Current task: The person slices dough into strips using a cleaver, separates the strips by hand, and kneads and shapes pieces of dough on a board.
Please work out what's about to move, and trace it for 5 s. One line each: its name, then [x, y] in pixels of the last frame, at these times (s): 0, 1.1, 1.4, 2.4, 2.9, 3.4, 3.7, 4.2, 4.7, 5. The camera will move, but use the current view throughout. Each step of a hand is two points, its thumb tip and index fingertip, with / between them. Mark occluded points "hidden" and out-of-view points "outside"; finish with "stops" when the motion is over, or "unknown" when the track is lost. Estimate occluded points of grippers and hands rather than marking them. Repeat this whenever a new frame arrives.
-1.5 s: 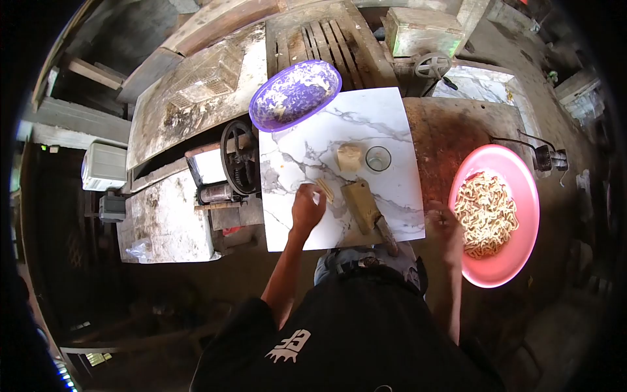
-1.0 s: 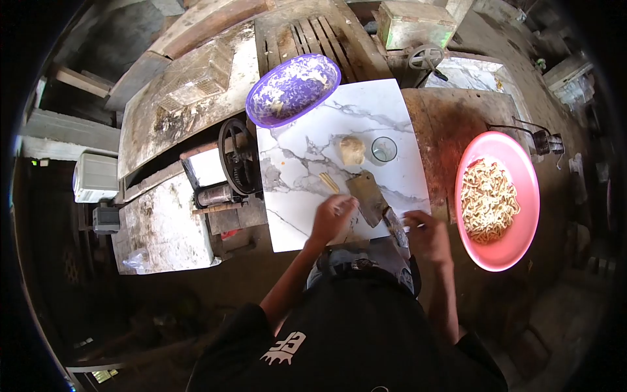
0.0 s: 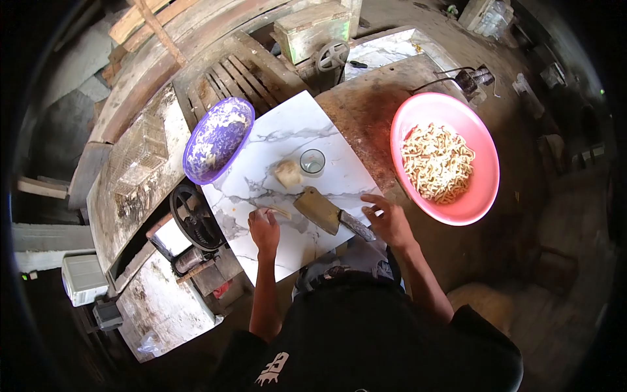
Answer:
thin dough strip: [280, 211] [271, 207] [280, 210] [342, 199] [380, 192] [407, 182] hidden hidden hidden hidden
left hand: [270, 211]/[265, 210] [272, 209]/[268, 204] [274, 211]/[272, 209] [274, 205]/[270, 206] [379, 186]/[375, 186] [407, 187]/[399, 181] [396, 190]/[385, 182] [355, 215]/[352, 218] [276, 192]/[269, 196] [283, 188]/[273, 171]
right hand: [366, 212]/[364, 199] [432, 173]/[433, 161] [389, 187]/[386, 172] [425, 166]/[420, 156] [395, 203]/[382, 189] [409, 184]/[404, 179] [440, 141]/[436, 138] [471, 136]/[473, 126] [344, 230]/[349, 213] [334, 248]/[339, 236]

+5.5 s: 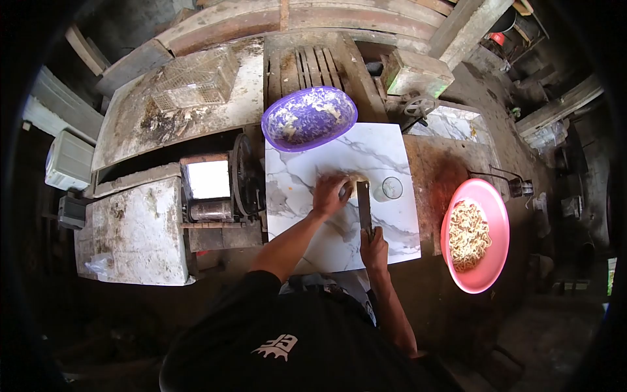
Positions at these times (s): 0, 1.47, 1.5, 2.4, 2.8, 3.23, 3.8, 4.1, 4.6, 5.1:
cleaver: [364, 210] [374, 238] [376, 238] [384, 224] stops
small dough piece: hidden [349, 192] [349, 192] hidden hidden [337, 220] [367, 258] [359, 245] [341, 209] [329, 218]
left hand: [350, 188]/[348, 178] [346, 193]/[343, 185] [346, 193]/[342, 186] [363, 228]/[345, 213] [348, 208]/[331, 189] [346, 225]/[338, 213] [339, 242]/[360, 251] [331, 238]/[368, 230] [300, 229]/[312, 244] [328, 225]/[327, 216]
right hand: [362, 231]/[370, 231] [376, 258]/[386, 256] [379, 258]/[388, 255] [400, 242]/[405, 231] [400, 240]/[405, 230] [401, 239]/[406, 227] [379, 261]/[374, 245] [358, 246]/[355, 234] [343, 212]/[341, 206] [339, 220]/[335, 213]

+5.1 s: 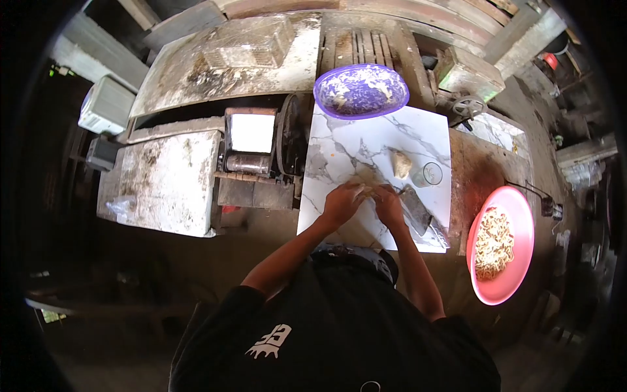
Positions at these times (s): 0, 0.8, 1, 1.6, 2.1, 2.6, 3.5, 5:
clear drinking glass: [430, 174] [430, 174] [429, 172] [379, 178] [347, 191] [339, 182] [343, 173] [358, 212]
small dough piece: [365, 191] [379, 189] [383, 189] [365, 193] hidden hidden [362, 190] hidden
left hand: [364, 196]/[365, 188] [383, 215]/[378, 183] [378, 199]/[377, 173] [366, 208]/[365, 190] [372, 239]/[364, 221] [355, 238]/[343, 222] [384, 231]/[366, 207] [384, 254]/[374, 236]
right hand: [375, 195]/[372, 187] [420, 188]/[444, 175] [415, 176]/[435, 161] [370, 185]/[381, 164] [345, 204]/[343, 179] [328, 187]/[340, 173] [338, 163]/[341, 162] [362, 214]/[359, 205]

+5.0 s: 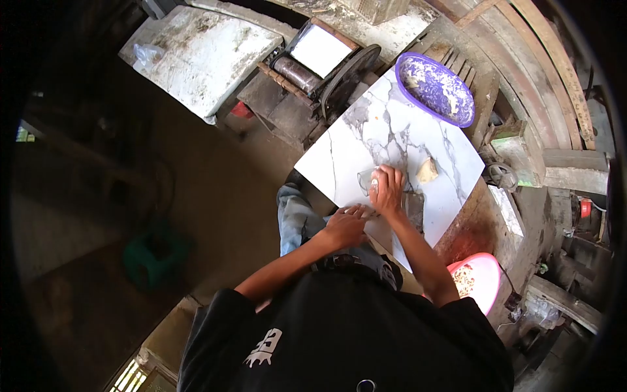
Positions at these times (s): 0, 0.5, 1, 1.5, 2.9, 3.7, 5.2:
clear drinking glass: [370, 180] [376, 190] [374, 179] [376, 141] [386, 154] [391, 150] [378, 150]
left hand: [365, 235]/[366, 212] [361, 175]/[359, 169] [349, 158]/[351, 157] [340, 158]/[342, 157] [365, 184]/[376, 172] [355, 195]/[374, 175] [362, 208]/[374, 181]
right hand: [373, 184]/[374, 174] [374, 200]/[383, 186] [363, 189]/[376, 172] [381, 132]/[385, 123] [385, 142]/[405, 148] [390, 142]/[399, 144] [367, 139]/[385, 131]

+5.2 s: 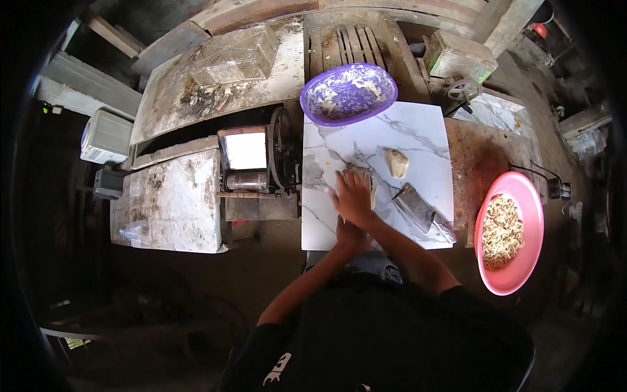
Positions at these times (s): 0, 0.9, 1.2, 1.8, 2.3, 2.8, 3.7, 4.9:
clear drinking glass: [345, 191] [348, 208] [350, 196] hidden hidden [349, 197] [401, 241] [400, 246]
left hand: [372, 238]/[365, 210] [382, 242]/[360, 223] [381, 243]/[359, 225] [381, 254]/[366, 231] [379, 255]/[362, 234] [365, 249]/[356, 240] [360, 191]/[356, 169] [356, 205]/[366, 176]
right hand: [331, 191]/[338, 172] [337, 211]/[333, 191] [332, 196]/[330, 174] [332, 229]/[331, 202] [331, 180]/[336, 159] [335, 203]/[350, 176] [404, 228]/[420, 228] [403, 234]/[418, 233]

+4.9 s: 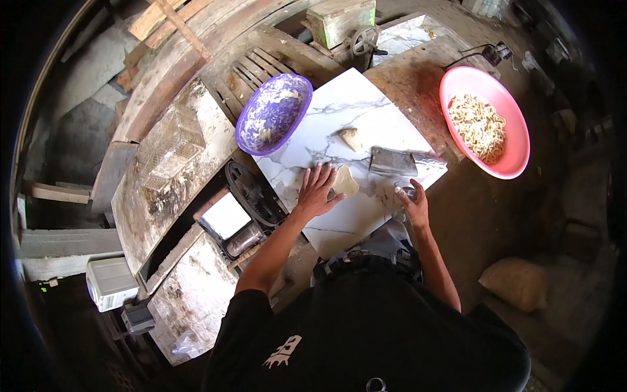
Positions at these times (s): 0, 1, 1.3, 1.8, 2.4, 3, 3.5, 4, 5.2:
clear drinking glass: [403, 202] [350, 178] [346, 171] [342, 171] [334, 183] [326, 181] hidden hidden [318, 179]
small dough piece: [344, 182] hidden hidden [339, 195] [342, 190] [344, 184] stops
left hand: [342, 196]/[333, 168] [358, 216]/[339, 185] [364, 215]/[339, 188] [364, 220]/[350, 199] [354, 231]/[347, 235] [364, 236]/[360, 242] [378, 238]/[375, 245] [398, 229]/[390, 235] [398, 244]/[391, 244]
right hand: [397, 191]/[410, 180] [334, 172]/[352, 155] [332, 165]/[344, 157] [332, 168]/[338, 159] [324, 198]/[325, 188] [310, 187]/[299, 169] [337, 225]/[321, 201] [335, 222]/[319, 199] [308, 178]/[300, 162]

